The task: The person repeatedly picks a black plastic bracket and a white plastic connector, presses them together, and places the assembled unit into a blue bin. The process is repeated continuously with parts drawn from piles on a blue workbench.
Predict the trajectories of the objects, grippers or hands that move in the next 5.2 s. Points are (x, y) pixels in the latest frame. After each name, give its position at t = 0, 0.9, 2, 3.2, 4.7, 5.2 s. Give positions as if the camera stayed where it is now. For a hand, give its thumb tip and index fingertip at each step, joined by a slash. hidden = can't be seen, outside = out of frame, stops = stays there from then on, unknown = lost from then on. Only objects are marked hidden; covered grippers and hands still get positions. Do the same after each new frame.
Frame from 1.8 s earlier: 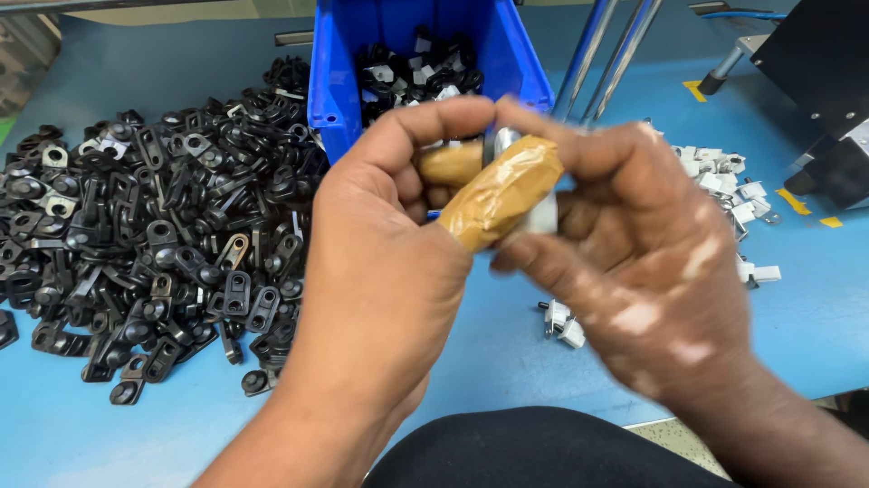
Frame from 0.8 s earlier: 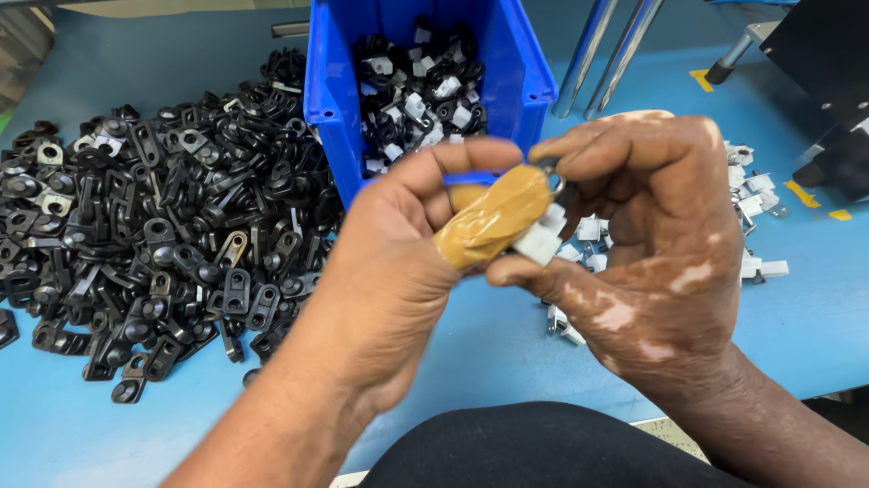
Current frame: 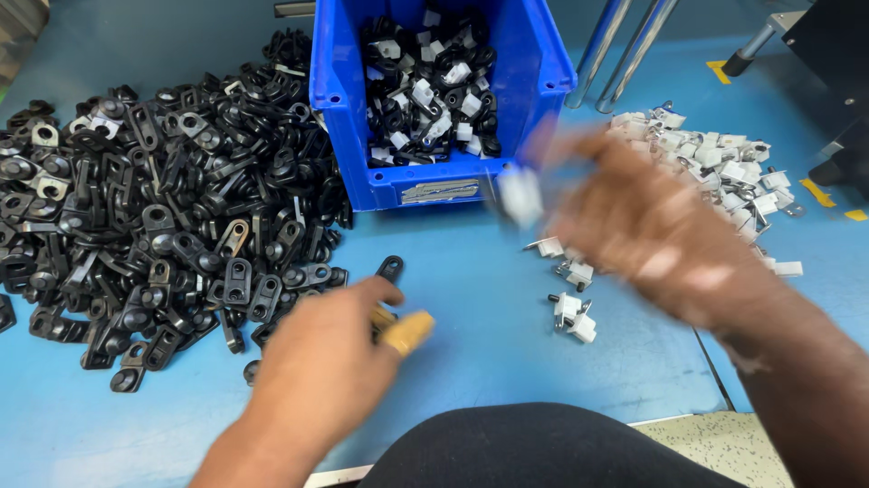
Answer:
black plastic bracket: (388, 272) (429, 239) (489, 173) hidden (600, 136) (460, 164)
white plastic connector: (549, 247) (527, 228) (532, 150) (661, 127) (609, 189) (490, 173)
left hand: (418, 326)/(391, 305) (399, 260)/(412, 215) (526, 193)/(504, 119) (570, 155)/(524, 94) (527, 189)/(534, 96) (377, 259)/(396, 218)
right hand: (535, 236)/(534, 179) (536, 229)/(510, 215) (538, 173)/(524, 125) (611, 171)/(701, 110) (558, 248)/(666, 150) (541, 253)/(525, 180)

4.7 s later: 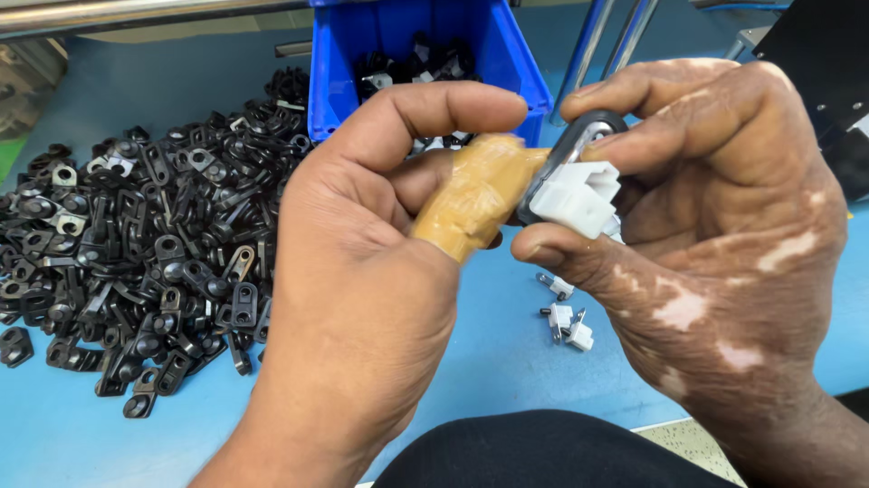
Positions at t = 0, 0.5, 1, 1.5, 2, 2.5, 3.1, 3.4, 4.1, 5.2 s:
black plastic bracket: (568, 153) (453, 184) hidden hidden hidden hidden hidden hidden hidden hidden
white plastic connector: (576, 198) (479, 191) hidden hidden hidden hidden hidden hidden hidden hidden
black plastic bracket: hidden hidden hidden hidden (418, 286) (462, 338) (489, 292) (470, 277) (473, 261) (471, 251)
white plastic connector: (580, 336) (580, 336) (580, 336) (602, 322) (617, 311) (674, 279) hidden hidden hidden (507, 229)
left hand: (509, 202)/(510, 121) (378, 276)/(396, 237) (408, 332)/(406, 312) (429, 331)/(433, 302) (421, 299)/(408, 258) (458, 327)/(468, 299) (459, 300)/(471, 267) (443, 271)/(467, 269) (453, 252)/(479, 242) (460, 195)/(451, 154)
right hand: (541, 254)/(629, 162) (533, 264)/(514, 197) (561, 345)/(564, 281) (529, 310)/(544, 274) (559, 356)/(552, 339) (542, 290)/(529, 286) (502, 289)/(499, 258) (497, 274)/(489, 243) (513, 261)/(491, 229) (513, 262)/(557, 194)

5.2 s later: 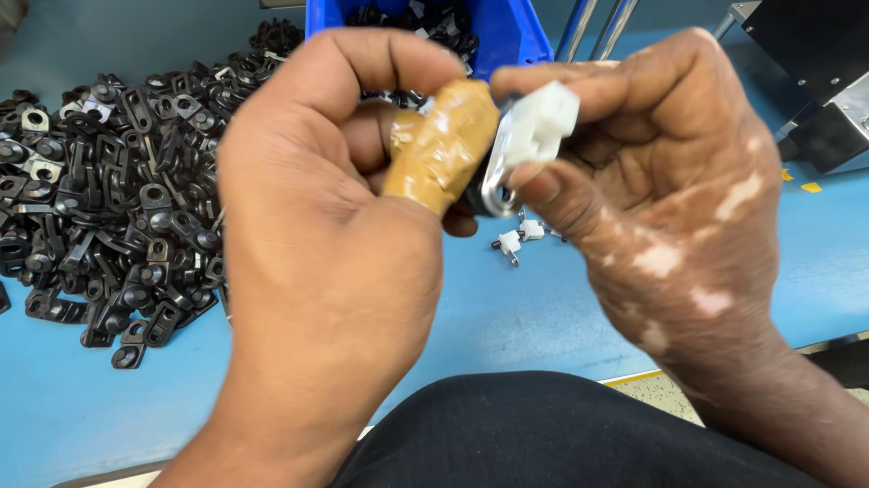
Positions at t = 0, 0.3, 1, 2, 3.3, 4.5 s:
black plastic bracket: (489, 169) (506, 85) (529, 170) hidden (646, 116) hidden
white plastic connector: (542, 122) (544, 101) (595, 131) (607, 103) (660, 147) hidden
left hand: (483, 101)/(473, 57) (477, 161)/(465, 90) (520, 135)/(509, 94) (517, 100)/(485, 37) (595, 106)/(586, 73) (449, 275)/(469, 251)
right hand: (532, 182)/(581, 111) (521, 153)/(584, 79) (546, 169)/(599, 117) (570, 133)/(592, 87) (623, 201)/(692, 121) (524, 268)/(521, 246)

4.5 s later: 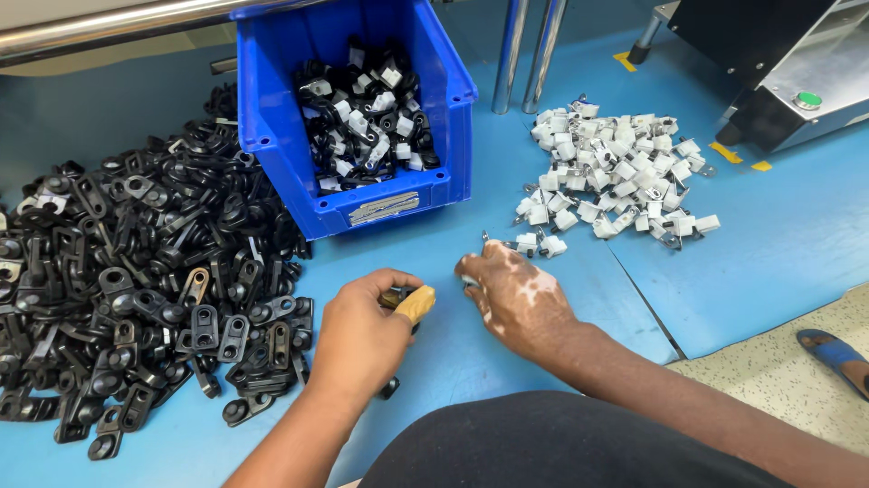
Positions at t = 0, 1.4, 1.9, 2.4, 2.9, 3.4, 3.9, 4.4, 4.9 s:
black plastic bracket: (395, 298) (443, 230) (436, 216) (444, 213) (478, 201) (467, 143) (468, 206) (519, 161) (470, 198)
white plastic connector: (471, 275) (432, 203) (437, 207) (449, 185) (495, 185) (499, 158) (486, 198) (501, 207) (460, 225)
left hand: (398, 317)/(417, 289) (402, 226)/(419, 203) (418, 229)/(411, 197) (425, 201)/(427, 183) (445, 207)/(438, 183) (438, 212)/(411, 163) (460, 166)/(450, 100) (483, 192)/(477, 139) (446, 212)/(447, 184)
right hand: (475, 296)/(471, 274) (454, 221)/(439, 186) (450, 231)/(459, 180) (456, 223)/(486, 170) (488, 214)/(512, 160) (477, 181)/(487, 151) (476, 234)/(524, 168) (458, 272)/(535, 169) (446, 272)/(482, 198)

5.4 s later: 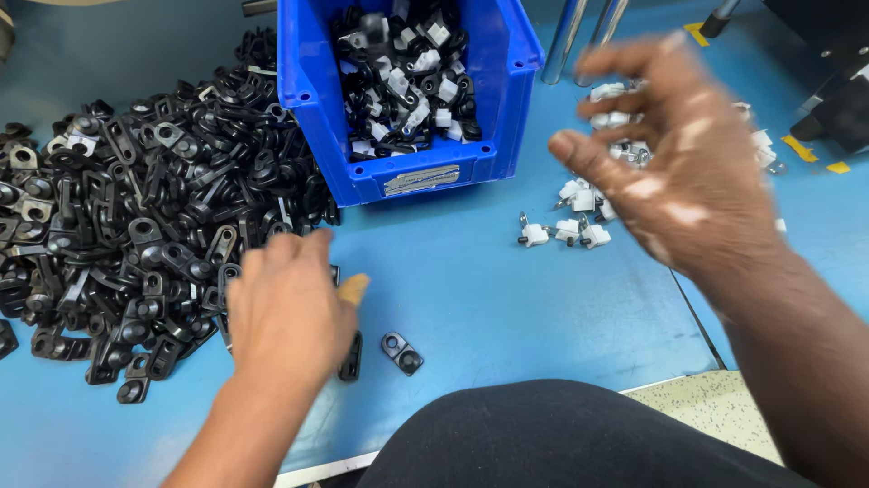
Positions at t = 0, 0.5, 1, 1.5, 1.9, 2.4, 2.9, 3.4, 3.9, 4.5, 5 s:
black plastic bracket: hidden (359, 253) (432, 229) (397, 284) (365, 333) (322, 401) (226, 439) (278, 393) (457, 295) (534, 223) (542, 271)
white plastic connector: (534, 235) (512, 250) (531, 234) (498, 270) (494, 317) (367, 353) (256, 401) (267, 395) (475, 304) (573, 232) (583, 231)
left hand: (358, 282)/(323, 237) (371, 269)/(346, 236) (404, 250)/(425, 222) (443, 281)/(459, 267) (437, 344)/(440, 316) (282, 392)/(314, 351) (184, 414)/(228, 399) (238, 368)/(280, 380) (440, 285)/(459, 275) (524, 248)/(507, 185) (545, 222)/(522, 187)
right hand: (561, 153)/(590, 83) (507, 264)/(514, 240) (520, 252)/(514, 214) (503, 288)/(490, 244) (502, 336)/(491, 299) (383, 368)/(387, 333) (271, 421)/(287, 377) (300, 402)/(316, 354) (486, 305)/(469, 271) (565, 257)/(559, 191) (564, 259)/(581, 195)

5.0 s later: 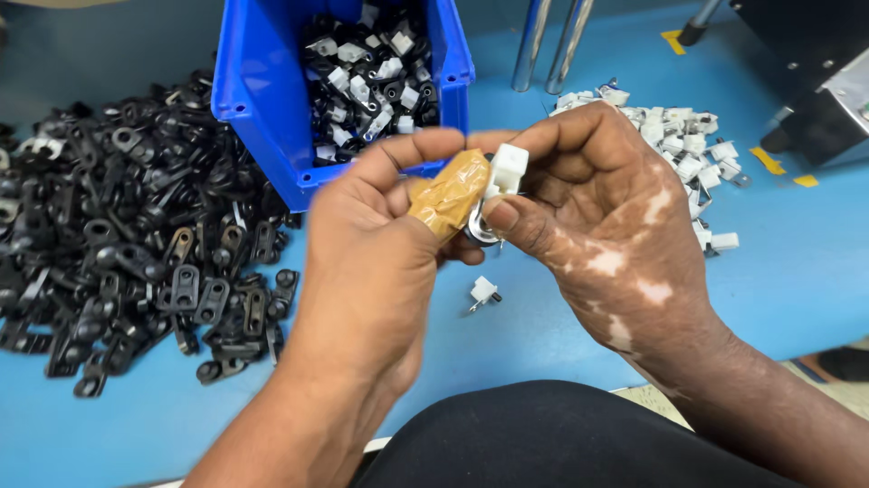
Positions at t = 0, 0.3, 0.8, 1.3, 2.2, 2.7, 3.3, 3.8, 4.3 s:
black plastic bracket: (478, 221) (430, 171) (382, 175) (471, 177) (411, 187) (376, 193) (385, 220) (380, 175) hidden
white plastic connector: (506, 169) (445, 155) (427, 145) (544, 158) (404, 168) (398, 230) (401, 246) (395, 185) hidden
black plastic bracket: (364, 344) (364, 344) (364, 344) (364, 344) (364, 344) (364, 344) (364, 344) (364, 344) (342, 267)
left hand: (480, 170)/(466, 139) (423, 170)/(424, 147) (365, 144)/(385, 113) (448, 171)/(435, 119) (362, 140)/(318, 71) (344, 156)/(358, 127) (336, 149)/(355, 125) (355, 375)/(331, 318) (338, 242)/(341, 223)
right hand: (494, 204)/(518, 144) (421, 186)/(479, 116) (382, 183)/(451, 98) (476, 167)/(504, 121) (385, 216)/(407, 144) (369, 290)/(440, 185) (358, 313)/(441, 213) (366, 184)/(390, 117) (478, 322)/(477, 301)

